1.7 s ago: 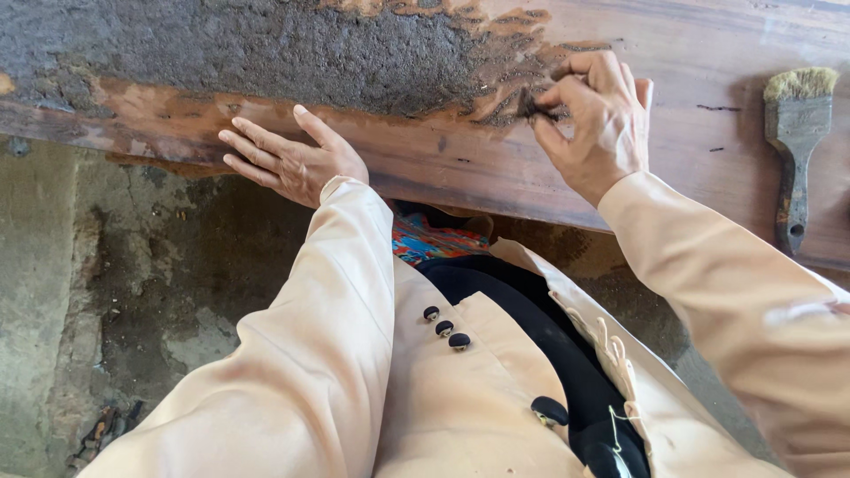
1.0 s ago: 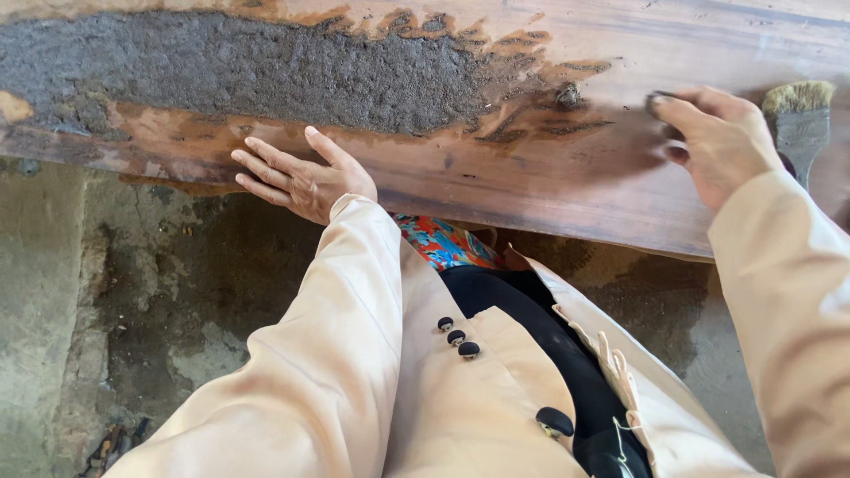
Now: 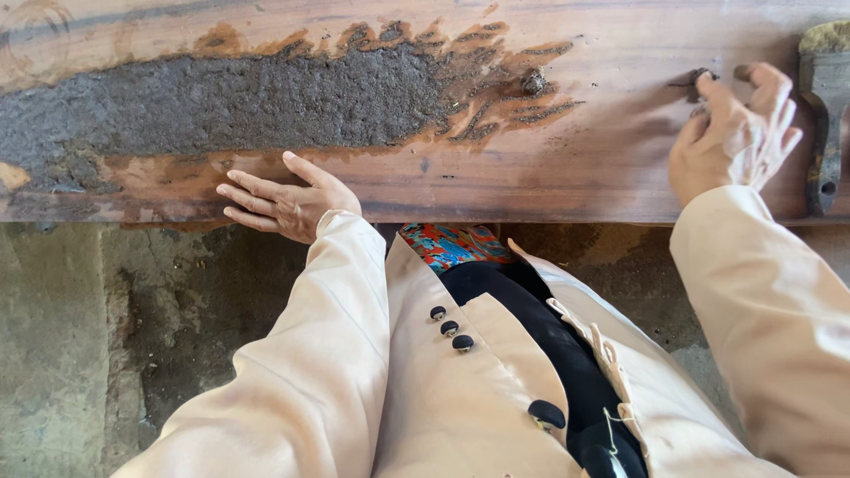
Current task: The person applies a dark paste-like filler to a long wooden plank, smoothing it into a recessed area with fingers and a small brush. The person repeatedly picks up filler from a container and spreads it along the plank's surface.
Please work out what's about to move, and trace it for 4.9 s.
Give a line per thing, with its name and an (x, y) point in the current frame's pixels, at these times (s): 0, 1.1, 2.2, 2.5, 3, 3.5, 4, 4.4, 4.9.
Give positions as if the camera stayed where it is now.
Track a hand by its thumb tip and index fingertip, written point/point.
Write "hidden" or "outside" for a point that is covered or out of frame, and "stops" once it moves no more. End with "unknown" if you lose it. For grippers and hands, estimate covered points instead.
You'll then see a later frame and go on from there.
small lump of dark filler paste: (700, 80) (693, 76) (693, 76) (693, 76) (688, 82) (652, 99) (721, 103) (706, 111) (712, 106)
right hand: (707, 122)/(705, 99) (715, 134)/(714, 98) (735, 123)/(725, 93) (738, 120)/(720, 92) (711, 124)/(690, 100) (683, 153)/(661, 117) (725, 154)/(722, 100) (712, 164)/(705, 121) (727, 158)/(721, 121)

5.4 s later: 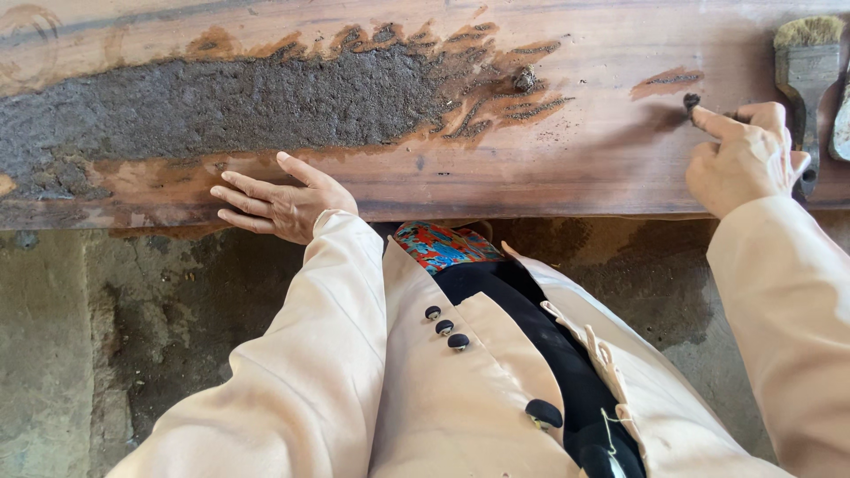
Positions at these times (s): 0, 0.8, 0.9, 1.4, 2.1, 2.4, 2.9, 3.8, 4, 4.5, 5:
small lump of dark filler paste: (692, 101) (664, 117) (661, 116) (638, 123) (621, 129) stops
left hand: (280, 152)/(221, 172) (279, 153)/(222, 172) (279, 153)/(221, 172) (281, 154)/(225, 173) (285, 149)/(227, 170) (284, 141)/(228, 158) stops
right hand: (711, 151)/(695, 118) (693, 165)/(671, 141) (711, 154)/(695, 124) (668, 163)/(650, 136) (687, 148)/(666, 116) (567, 168)/(546, 119) (478, 214)/(461, 151) (487, 176)/(461, 144) (492, 179)/(464, 151) (487, 175)/(455, 149) (496, 174)/(467, 153)

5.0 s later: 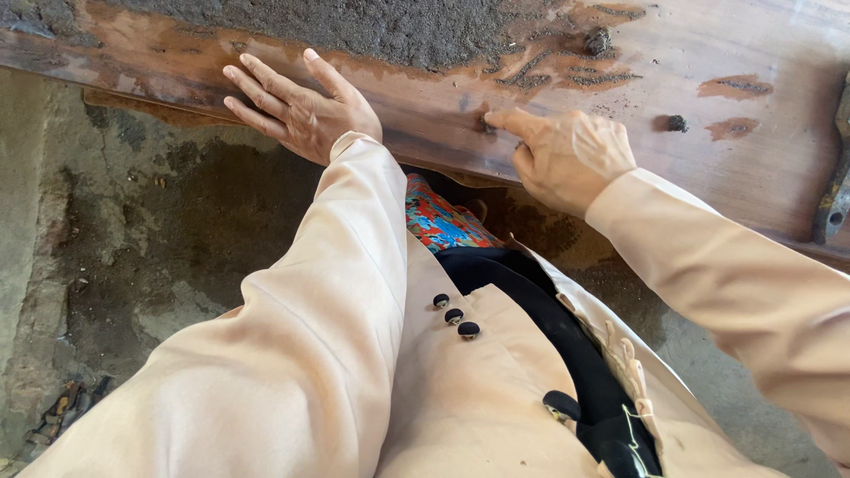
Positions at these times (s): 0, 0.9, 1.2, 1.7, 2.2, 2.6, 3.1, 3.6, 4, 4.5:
left hand: (310, 49)/(241, 48) (224, 76)/(159, 98) (224, 65)/(151, 84) (246, 73)/(179, 91) (283, 90)/(220, 105) (239, 86)/(213, 120) (145, 71)/(191, 127) (218, 185)/(219, 141) (208, 161)/(216, 133) (153, 90)/(208, 107)
right hand: (522, 147)/(497, 118) (546, 156)/(512, 127) (467, 146)/(438, 103) (375, 116)/(354, 61) (392, 109)/(374, 64) (410, 142)/(393, 111) (418, 138)/(411, 100) (441, 147)/(433, 113) (435, 159)/(429, 128) (426, 158)/(419, 128)

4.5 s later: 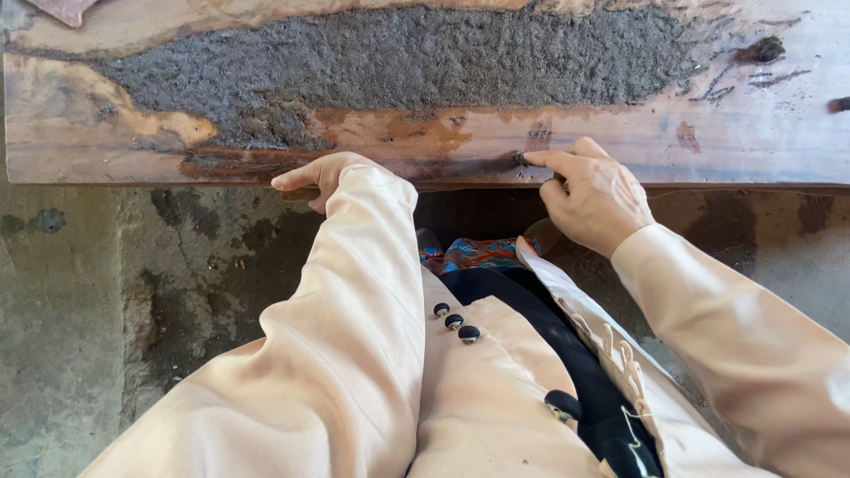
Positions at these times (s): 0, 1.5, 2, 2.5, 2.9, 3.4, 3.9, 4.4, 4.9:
left hand: (273, 179)/(306, 183) (268, 189)/(309, 173) (321, 234)/(309, 200) (335, 228)/(329, 210) (334, 227)/(320, 215) (268, 184)/(321, 186) stops
right hand: (551, 184)/(532, 158) (552, 176)/(538, 142) (553, 180)/(540, 144) (540, 182)/(527, 142) (527, 180)/(514, 143) (496, 150)/(477, 115) (496, 162)/(474, 123) (491, 173)/(468, 149) (496, 165)/(475, 135)

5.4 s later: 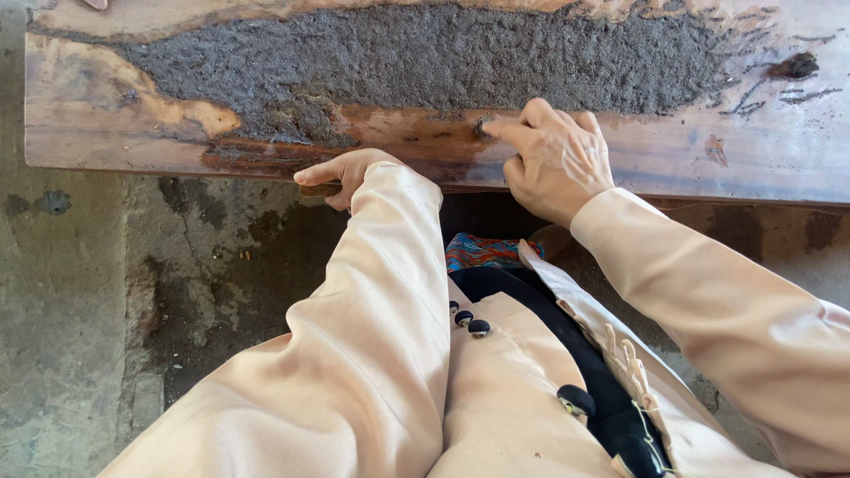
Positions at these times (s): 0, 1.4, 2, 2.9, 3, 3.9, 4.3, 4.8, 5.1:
left hand: (278, 181)/(335, 173) (282, 182)/(341, 181) (281, 189)/(336, 183) (290, 159)/(310, 200) (290, 155)/(307, 199) (321, 190)/(293, 225) (396, 191)/(329, 196) (404, 198)/(385, 195) (410, 209)/(400, 216)
right hand: (514, 158)/(491, 129) (516, 150)/(498, 140) (523, 143)/(502, 136) (483, 164)/(454, 139) (484, 162)/(460, 148) (470, 133)/(440, 117) (440, 134)/(399, 112) (427, 125)/(386, 109) (432, 119)/(398, 116)

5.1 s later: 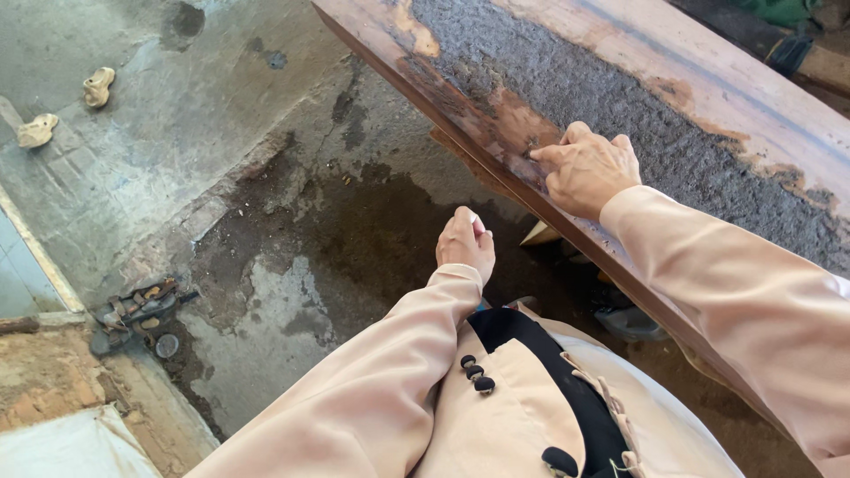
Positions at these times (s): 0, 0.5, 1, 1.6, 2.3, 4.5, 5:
left hand: (486, 230)/(475, 228) (499, 226)/(484, 237) (500, 223)/(485, 232) (523, 206)/(508, 209) (489, 225)/(495, 201) unknown
right hand: (558, 176)/(534, 158) (553, 188)/(529, 154) (550, 190)/(535, 156) (576, 209)/(560, 183) (592, 218)/(577, 183) (603, 207)/(593, 188) (615, 212)/(607, 185)

